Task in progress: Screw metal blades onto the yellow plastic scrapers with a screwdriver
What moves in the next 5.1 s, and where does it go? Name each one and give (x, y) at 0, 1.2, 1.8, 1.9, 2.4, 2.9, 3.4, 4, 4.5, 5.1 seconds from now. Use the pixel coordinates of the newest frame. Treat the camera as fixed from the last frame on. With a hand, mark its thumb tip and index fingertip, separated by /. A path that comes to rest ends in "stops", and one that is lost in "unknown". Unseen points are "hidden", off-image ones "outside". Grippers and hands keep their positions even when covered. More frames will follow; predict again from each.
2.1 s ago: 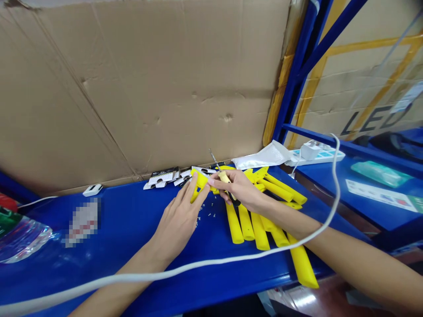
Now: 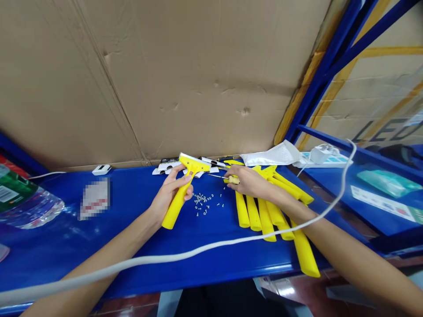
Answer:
yellow plastic scraper: (181, 192) (177, 192) (184, 197) (185, 197) (192, 204) (192, 204) (192, 206) (188, 204) (188, 201) (187, 201)
yellow and black screwdriver: (232, 180) (229, 169) (238, 167) (233, 172) (226, 181) (229, 176) (229, 177) (229, 171) (236, 151) (237, 163)
left hand: (193, 177)/(186, 166) (189, 179)/(184, 166) (195, 185)/(192, 172) (197, 185)/(193, 173) (206, 190)/(201, 179) (206, 191)/(201, 179) (206, 190)/(201, 179) (202, 185)/(199, 176) (200, 183)/(197, 175) (199, 182)/(193, 173)
right hand: (229, 184)/(224, 177) (223, 174)/(224, 175) (226, 167)/(225, 166) (223, 173)/(221, 171) (217, 183)/(218, 183) (214, 182)/(219, 184) (214, 181)/(220, 182) (216, 174)/(223, 169) (239, 158)/(243, 145) (237, 166)/(246, 150)

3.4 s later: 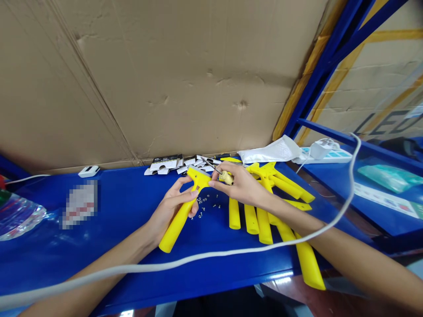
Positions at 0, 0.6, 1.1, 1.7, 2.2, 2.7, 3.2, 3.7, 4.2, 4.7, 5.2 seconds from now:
yellow plastic scraper: (185, 210) (181, 208) (181, 205) (180, 204) (180, 205) (179, 204) (180, 206) (181, 207) (180, 204) stops
yellow and black screwdriver: (225, 177) (225, 171) (232, 149) (233, 163) (230, 166) (226, 170) (229, 168) (232, 166) (230, 168) stops
left hand: (200, 193)/(195, 180) (195, 187)/(193, 176) (193, 184)/(190, 176) (192, 184)/(186, 173) (191, 183)/(187, 174) (191, 184)/(188, 174) (196, 184)/(190, 174) (198, 186)/(192, 176) (195, 185)/(190, 174) (192, 183)/(186, 172) (193, 183)/(186, 172)
right hand: (209, 182)/(215, 183) (210, 174)/(218, 169) (235, 157)/(239, 142) (233, 167)/(242, 148) (231, 171)/(239, 152) (227, 177)/(233, 161) (230, 173)/(239, 154) (231, 168)/(246, 152) (229, 171)/(235, 155) (229, 172)/(233, 149) (230, 171)/(237, 153)

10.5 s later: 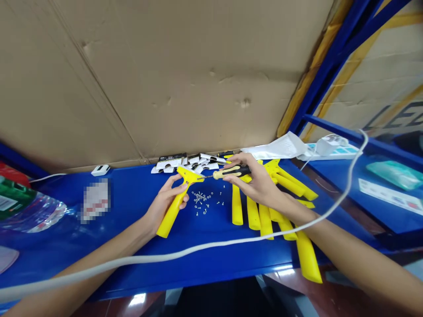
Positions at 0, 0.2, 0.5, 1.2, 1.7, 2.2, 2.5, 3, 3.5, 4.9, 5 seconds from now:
yellow plastic scraper: (175, 203) (169, 204) (170, 208) (171, 209) (170, 209) (166, 207) (166, 208) (169, 207) (172, 212) (172, 218) (172, 218)
yellow and black screwdriver: (223, 173) (219, 174) (219, 175) (220, 177) (219, 179) (239, 151) (227, 179) (229, 170) (242, 159) (199, 175) (199, 175)
left hand: (192, 184)/(184, 175) (185, 186)/(180, 177) (184, 188)/(181, 180) (185, 190)/(181, 182) (185, 190)/(182, 182) (178, 190)/(178, 179) (179, 191)/(178, 179) (182, 191)/(182, 181) (188, 194)/(186, 186) (189, 197)/(189, 189) (189, 197)/(189, 190)
right hand: (225, 180)/(228, 161) (225, 181)/(224, 166) (223, 182)/(226, 169) (222, 183)/(228, 169) (220, 185)/(228, 171) (225, 159)/(231, 158) (223, 187)/(225, 186) (220, 174)/(219, 173) (224, 162)/(220, 159) (186, 189)/(188, 187) (186, 190)/(188, 187)

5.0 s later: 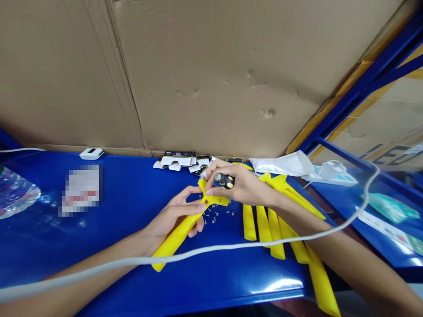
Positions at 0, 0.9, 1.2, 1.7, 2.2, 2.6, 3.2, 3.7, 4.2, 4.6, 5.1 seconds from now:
yellow plastic scraper: (185, 225) (185, 225) (184, 219) stops
yellow and black screwdriver: (223, 180) (222, 178) (234, 162) (260, 169) (245, 179) (243, 180) (245, 181) (245, 183) stops
left hand: (210, 203)/(204, 194) (210, 204)/(205, 193) (207, 198)/(203, 189) (204, 192)/(197, 183) (204, 193)/(196, 182) (205, 194)/(197, 183) stops
right hand: (207, 194)/(209, 192) (204, 192)/(211, 187) (219, 171)/(217, 157) (269, 174)/(294, 160) (253, 192)/(281, 178) (249, 192)/(278, 178) (253, 188)/(260, 172) (251, 194)/(259, 172) (250, 195)/(259, 175) (248, 195)/(256, 178) (247, 191)/(254, 176)

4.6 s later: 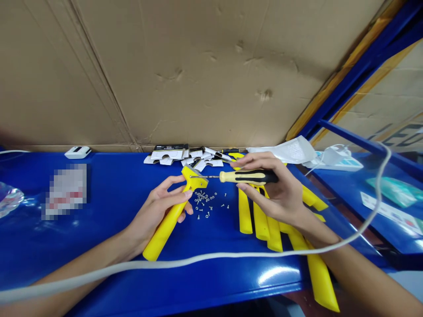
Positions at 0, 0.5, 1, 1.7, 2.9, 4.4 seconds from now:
right hand: (240, 187)/(246, 168) (239, 183)/(245, 166) (236, 191)/(236, 179) (237, 185)/(244, 168) (237, 190)/(234, 180) (233, 187)/(237, 181)

